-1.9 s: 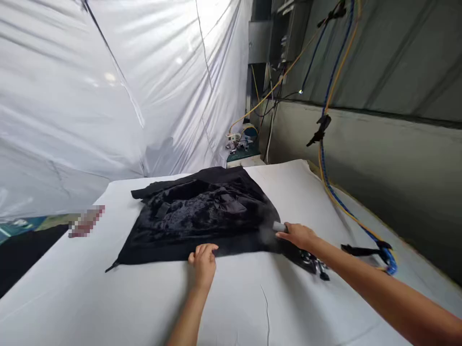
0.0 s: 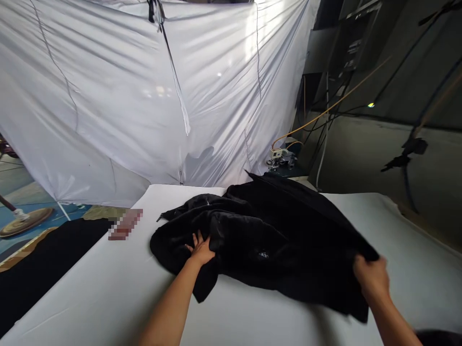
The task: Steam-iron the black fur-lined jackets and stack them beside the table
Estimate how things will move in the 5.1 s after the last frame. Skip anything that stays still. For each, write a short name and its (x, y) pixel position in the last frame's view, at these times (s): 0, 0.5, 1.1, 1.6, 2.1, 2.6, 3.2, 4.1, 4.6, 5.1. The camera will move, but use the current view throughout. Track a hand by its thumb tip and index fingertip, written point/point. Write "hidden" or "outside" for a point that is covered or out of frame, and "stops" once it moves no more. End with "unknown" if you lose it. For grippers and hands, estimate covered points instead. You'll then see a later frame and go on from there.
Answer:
black fur-lined jacket: (256, 240) (262, 250) (252, 256) (251, 257) (261, 260) (266, 259) (260, 263) (265, 274) (262, 269) (256, 267)
left hand: (213, 254)/(210, 233) (218, 302)/(218, 279) (176, 309)/(202, 294) (255, 329)/(262, 314) (280, 341)/(284, 321) outside/(231, 327) outside/(205, 336) outside outside/(343, 336) outside/(346, 335)

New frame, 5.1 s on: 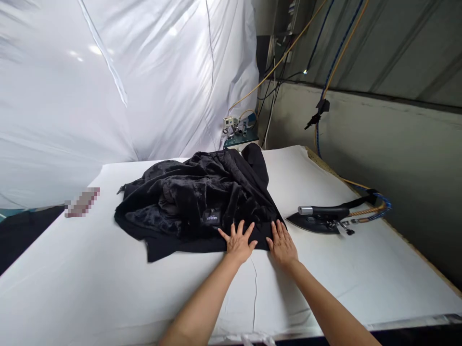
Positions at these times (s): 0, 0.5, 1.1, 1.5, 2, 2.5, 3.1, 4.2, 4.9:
steam iron with hose: (318, 220) (318, 220) (318, 220) (318, 220) (320, 221) (325, 228) (272, 234) (260, 236) (238, 238)
left hand: (255, 240)/(254, 223) (240, 216)/(245, 206) (259, 241)/(258, 224) (262, 242)/(256, 221) unknown
right hand: (267, 237)/(272, 221) (268, 237)/(271, 223) (266, 238)/(269, 222) (265, 240)/(274, 224) (304, 214)/(307, 202) (307, 213)/(318, 218) (257, 231)/(268, 226) (241, 234)/(251, 227) (217, 237)/(230, 228)

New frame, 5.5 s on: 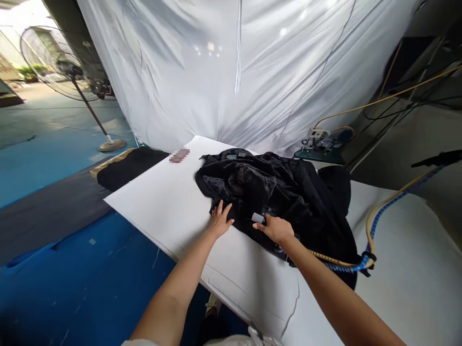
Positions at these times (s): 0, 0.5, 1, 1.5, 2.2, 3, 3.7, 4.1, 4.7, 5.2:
black fur-lined jacket: (273, 202) (268, 197) (261, 192) stops
steam iron with hose: (270, 235) (267, 234) (254, 227) (247, 222) (235, 212) (224, 207) (248, 229) (249, 233) (232, 217) (262, 238)
left hand: (231, 220)/(230, 204) (224, 200)/(222, 196) (221, 199)/(224, 194) (220, 200)/(223, 188) (220, 194)/(224, 183) (192, 189)/(198, 185) (215, 196)/(215, 194) (215, 196)/(220, 195) (211, 198)/(216, 197) (208, 200)/(213, 198)
right hand: (255, 223)/(264, 219) (253, 221)/(263, 218) (242, 216)/(251, 215) (237, 209)/(246, 210) (225, 201)/(235, 202) (215, 194)/(225, 197) (240, 211)/(250, 217) (240, 214)/(251, 218) (222, 204)/(234, 205) (252, 217)/(264, 222)

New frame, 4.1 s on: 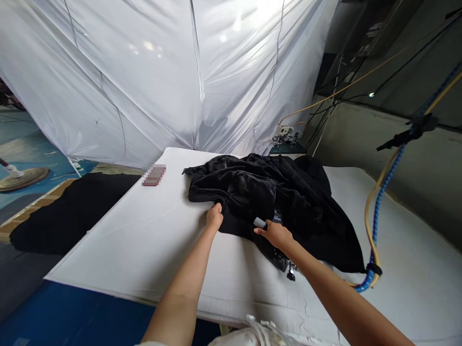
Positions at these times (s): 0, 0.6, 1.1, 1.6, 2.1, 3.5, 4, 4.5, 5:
steam iron with hose: (272, 245) (247, 233) (284, 245) (327, 260) (315, 249) (388, 277) (385, 274) (352, 259) (336, 257)
left hand: (217, 214)/(222, 212) (213, 217)/(218, 215) (211, 221)/(215, 217) (236, 224)/(243, 223) (248, 224)/(252, 217) (290, 225)/(282, 221) (288, 221)/(283, 221) (283, 244)/(281, 230) (266, 221)/(270, 225)
right hand: (255, 228)/(264, 226) (233, 222)/(242, 218) (268, 226)/(277, 227) (306, 246)/(309, 236) (294, 240)/(298, 232) (352, 248)/(362, 255) (353, 258)/(353, 251) (323, 262)/(319, 250) (308, 260)/(307, 250)

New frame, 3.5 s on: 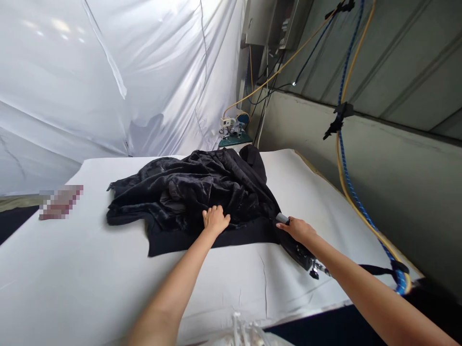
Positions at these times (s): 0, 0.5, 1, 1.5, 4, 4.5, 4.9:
black fur-lined jacket: (199, 200) (199, 200) (199, 200) (199, 200) (179, 199) (181, 174) (181, 180)
steam iron with hose: (295, 242) (291, 241) (261, 239) (249, 242) (293, 211) stops
left hand: (228, 216)/(222, 213) (228, 212)/(225, 212) (222, 237)/(222, 223) (202, 220)/(208, 222) (178, 241)/(169, 215) (138, 204)/(149, 190) (157, 220)/(156, 209)
right hand: (277, 222)/(286, 226) (276, 232)/(279, 224) (250, 245)/(250, 234) (237, 248)/(240, 237) unknown

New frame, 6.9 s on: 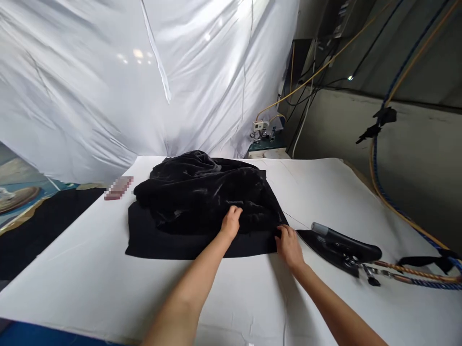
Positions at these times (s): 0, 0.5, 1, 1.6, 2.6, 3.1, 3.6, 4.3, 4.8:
black fur-lined jacket: (204, 207) (209, 205) (210, 205) (210, 205) (210, 205) (210, 205) (195, 201) (185, 196) (179, 200)
steam iron with hose: (338, 248) (338, 248) (338, 248) (336, 249) (263, 239) (223, 240) (174, 238) (160, 232) (149, 236)
left hand: (237, 216)/(243, 210) (239, 209)/(241, 203) (261, 241)/(262, 224) (260, 241)/(259, 225) (180, 251)/(185, 238) (166, 244)/(172, 230) (127, 195)/(134, 203) (133, 208)/(132, 208) (136, 222)/(146, 219)
right hand: (277, 235)/(276, 224) (273, 243)/(282, 226) (264, 230)/(267, 215) (319, 234)/(326, 239) (250, 236)/(260, 229) (213, 236)/(225, 228) (173, 235)/(190, 229) (162, 226)/(181, 227) (153, 231)/(169, 224)

